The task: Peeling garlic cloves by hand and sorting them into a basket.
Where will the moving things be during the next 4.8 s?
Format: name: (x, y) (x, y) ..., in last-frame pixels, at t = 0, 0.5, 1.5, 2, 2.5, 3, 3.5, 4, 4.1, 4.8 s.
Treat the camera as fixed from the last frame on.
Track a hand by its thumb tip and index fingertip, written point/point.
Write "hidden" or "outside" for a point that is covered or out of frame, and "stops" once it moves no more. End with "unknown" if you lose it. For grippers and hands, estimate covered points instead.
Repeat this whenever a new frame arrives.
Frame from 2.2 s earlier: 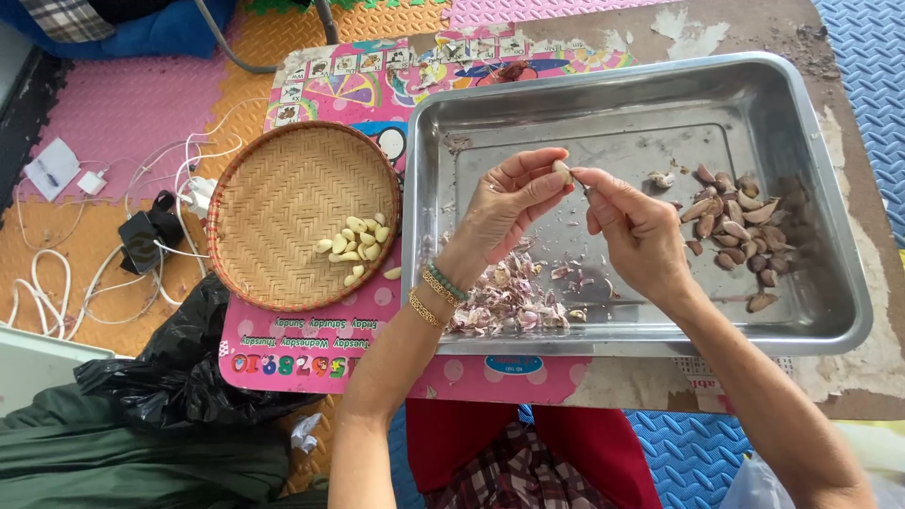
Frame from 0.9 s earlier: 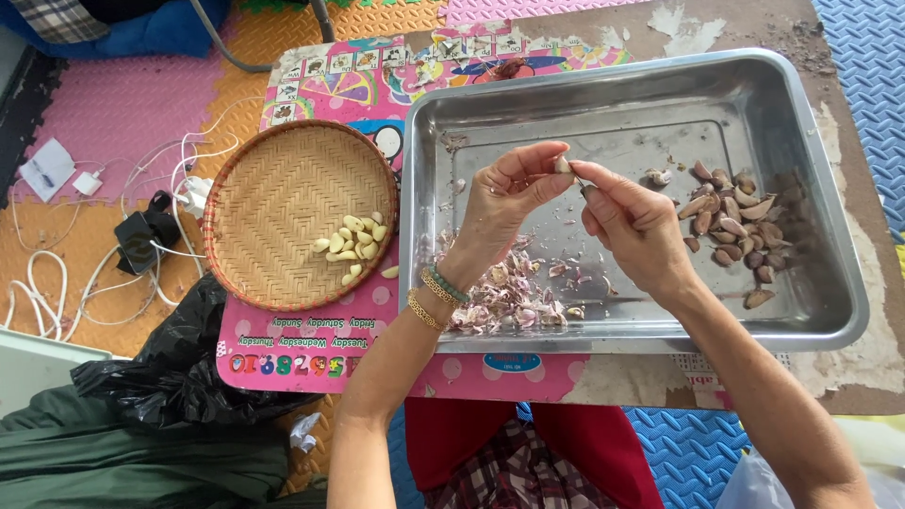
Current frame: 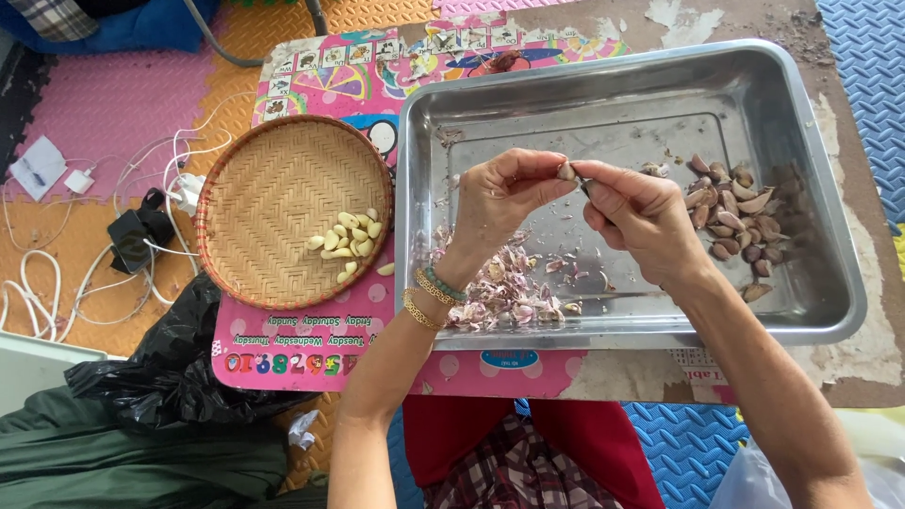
left hand: (565, 191)/(558, 159) (537, 162)/(546, 141) (547, 172)/(560, 148) (548, 171)/(561, 150) (552, 174)/(567, 156) (555, 181)/(569, 159) (560, 176)/(559, 144) stops
right hand: (600, 189)/(583, 165) (598, 190)/(592, 169) (594, 189)/(573, 160) (592, 189)/(570, 160) (598, 182)/(578, 160) (620, 165)/(598, 141) (596, 189)/(586, 158) (598, 184)/(577, 158) (602, 181)/(583, 155) (595, 188)/(574, 155)

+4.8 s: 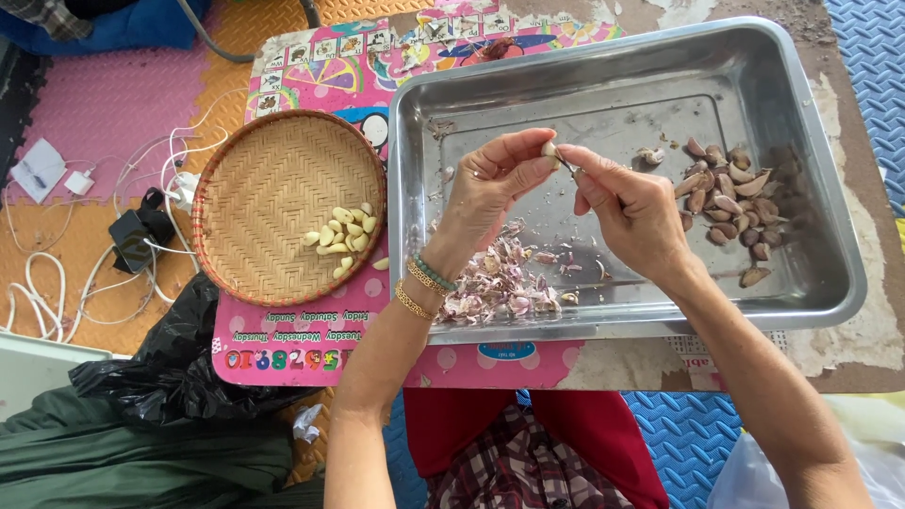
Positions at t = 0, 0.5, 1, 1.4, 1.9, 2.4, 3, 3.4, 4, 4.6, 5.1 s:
small black-handled knife: (573, 170) (583, 168) (593, 159) (572, 176) (572, 170) (572, 172) (572, 175) (572, 173) (572, 171) (583, 163) (593, 156)
left hand: (547, 161)/(544, 131) (550, 162)/(548, 130) (529, 155)/(535, 131) (532, 154)/(537, 128) (538, 154)/(541, 128) (549, 158)/(556, 135) (541, 155)/(545, 122) (542, 154)/(543, 120) (541, 156)/(544, 126) (547, 160)/(555, 138) (549, 160)/(554, 134)
right hand: (586, 176)/(564, 143) (594, 169)/(569, 143) (603, 163)/(582, 134) (590, 173)/(573, 150) (583, 173)/(560, 150) (607, 152)/(588, 122) (583, 177)/(564, 139) (583, 176)/(562, 138) (583, 174)/(559, 144) (599, 161)/(575, 132) (604, 159)/(582, 136)

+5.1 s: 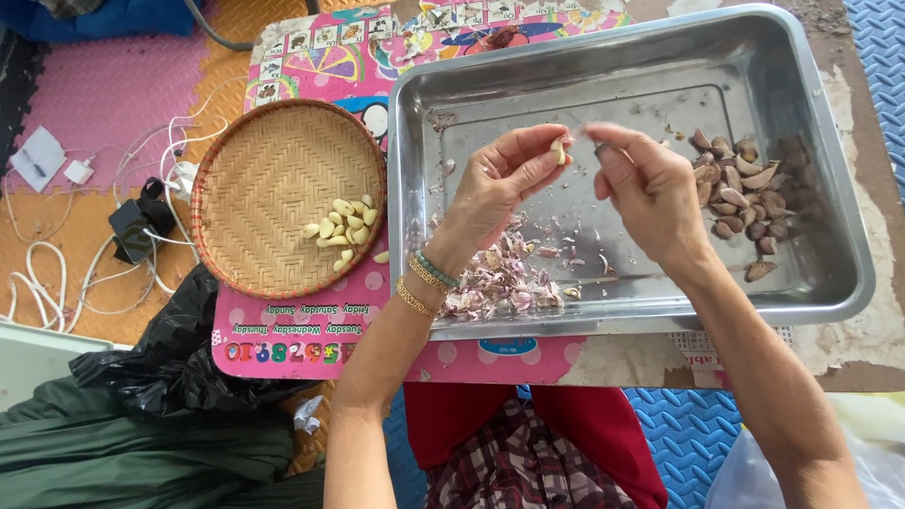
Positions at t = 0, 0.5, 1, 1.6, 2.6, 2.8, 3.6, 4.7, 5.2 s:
small black-handled knife: (598, 150) (586, 160) (616, 204) (605, 199) (613, 205) (610, 202) hidden (598, 214) (610, 209)
left hand: (553, 154)/(558, 127) (559, 159)/(555, 132) (557, 156)/(558, 130) (534, 146)/(544, 115) (543, 150)/(546, 126) (548, 153)/(551, 128) (571, 155)/(560, 133) (541, 158)/(539, 132) (541, 148)/(544, 122)
right hand: (609, 153)/(587, 129) (594, 162)/(573, 130) (605, 155)/(585, 133) (599, 159)/(589, 143) (603, 156)/(584, 128) (601, 156)/(588, 115) (595, 165)/(575, 131) (592, 168)/(575, 129) (608, 164)/(585, 125)

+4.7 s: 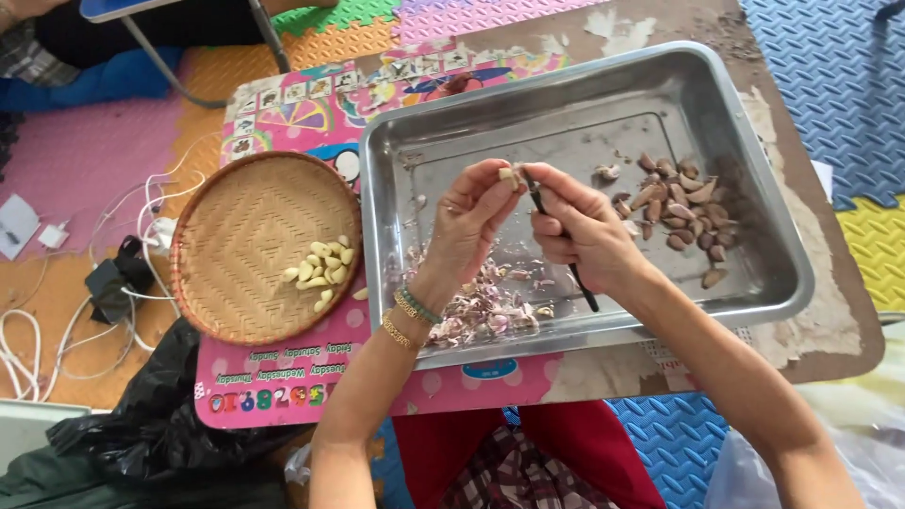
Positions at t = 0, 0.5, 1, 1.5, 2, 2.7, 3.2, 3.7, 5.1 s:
small black-handled knife: (559, 233) (568, 228) (561, 228) (564, 227) (568, 223) (591, 208) (718, 188) (739, 188) hidden
left hand: (504, 185)/(500, 162) (502, 177)/(502, 154) (505, 179)/(509, 159) (504, 175)/(509, 156) (498, 174)/(504, 157) (483, 165)/(485, 147) (348, 235)/(348, 226) (539, 198)/(552, 184) (541, 190)/(541, 168)
right hand: (548, 192)/(531, 158) (561, 187)/(539, 154) (550, 192)/(532, 161) (555, 190)/(536, 168) (562, 187)/(545, 162) (585, 162)/(570, 152) (713, 150)/(698, 140) (635, 165)/(639, 149) (580, 168)/(557, 153)

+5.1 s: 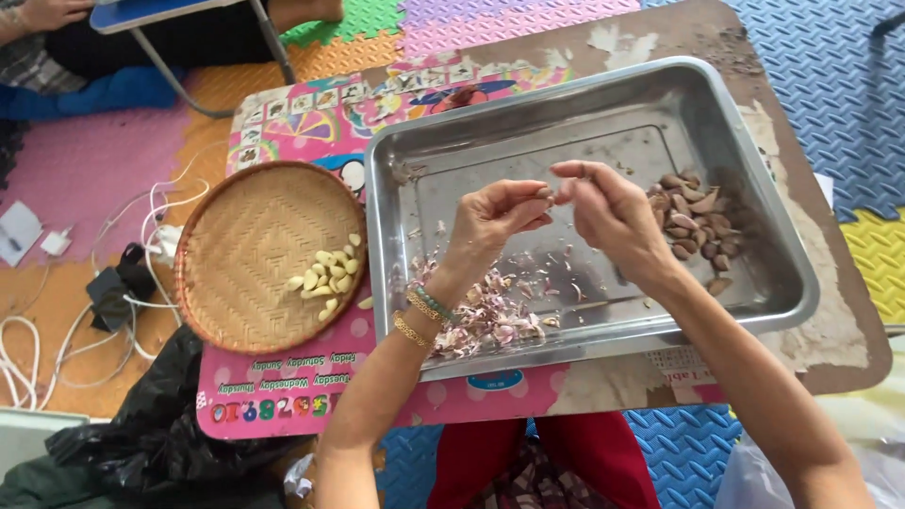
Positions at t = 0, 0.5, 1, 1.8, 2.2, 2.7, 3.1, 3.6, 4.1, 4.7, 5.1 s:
garlic clove: (546, 194) (547, 192) (550, 195) (548, 200) (551, 202) (546, 206) (543, 199) (528, 207) (518, 207) (533, 193) (534, 195)
left hand: (543, 204)/(543, 182) (542, 205)/(542, 182) (547, 204)/(549, 189) (546, 211)/(545, 193) (549, 214)/(547, 196) (536, 213)/(542, 196) (525, 189)/(540, 196) (518, 189)/(531, 191) (508, 203)/(519, 199) (519, 187)/(525, 185) (521, 185)/(534, 182)
right hand: (582, 183)/(559, 168) (585, 210)/(564, 185) (583, 210)/(565, 187) (576, 213)/(557, 192) (574, 205)/(559, 192) (575, 209)/(561, 201) (569, 209)/(559, 197) (568, 215)/(538, 203) (566, 227)/(551, 215) (584, 214)/(560, 196) (574, 218)/(557, 194)

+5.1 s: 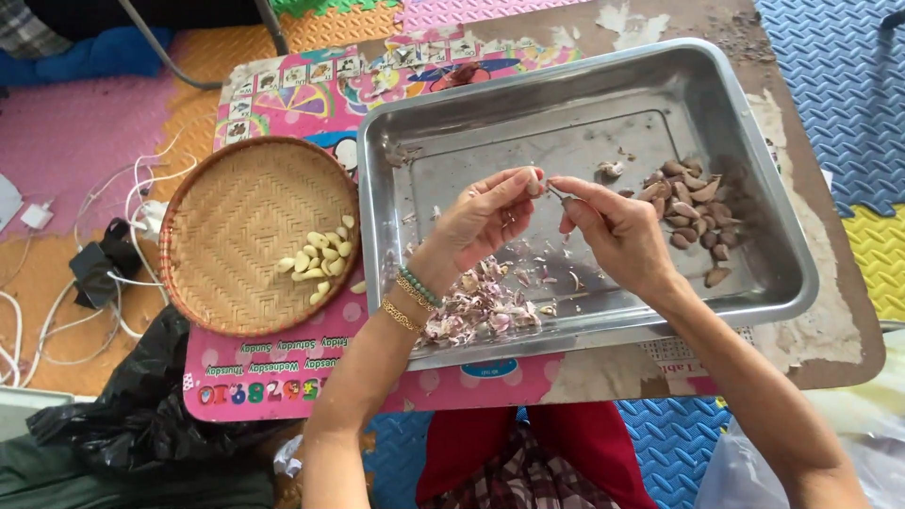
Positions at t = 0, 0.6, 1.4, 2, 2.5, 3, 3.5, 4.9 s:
small black-handled knife: (564, 198) (563, 200) (561, 204) (577, 191) (576, 239) (567, 179) (547, 184) (554, 185)
garlic clove: (534, 182) (543, 186) (543, 184) (542, 179) (542, 182) (539, 172) (531, 164) (537, 168)
left hand: (521, 172)/(534, 169) (528, 176)/(542, 167) (528, 173)/(541, 164) (528, 173)/(541, 161) (529, 176)/(544, 159) (524, 170)/(538, 151) (516, 166)/(527, 143) (526, 170)/(532, 149)
right hand: (575, 208)/(558, 182) (570, 203)/(551, 181) (568, 209)/(549, 185) (586, 198)/(570, 169) (548, 242)/(550, 243) (575, 190)/(556, 159) (562, 194)/(539, 169) (566, 190)/(548, 168)

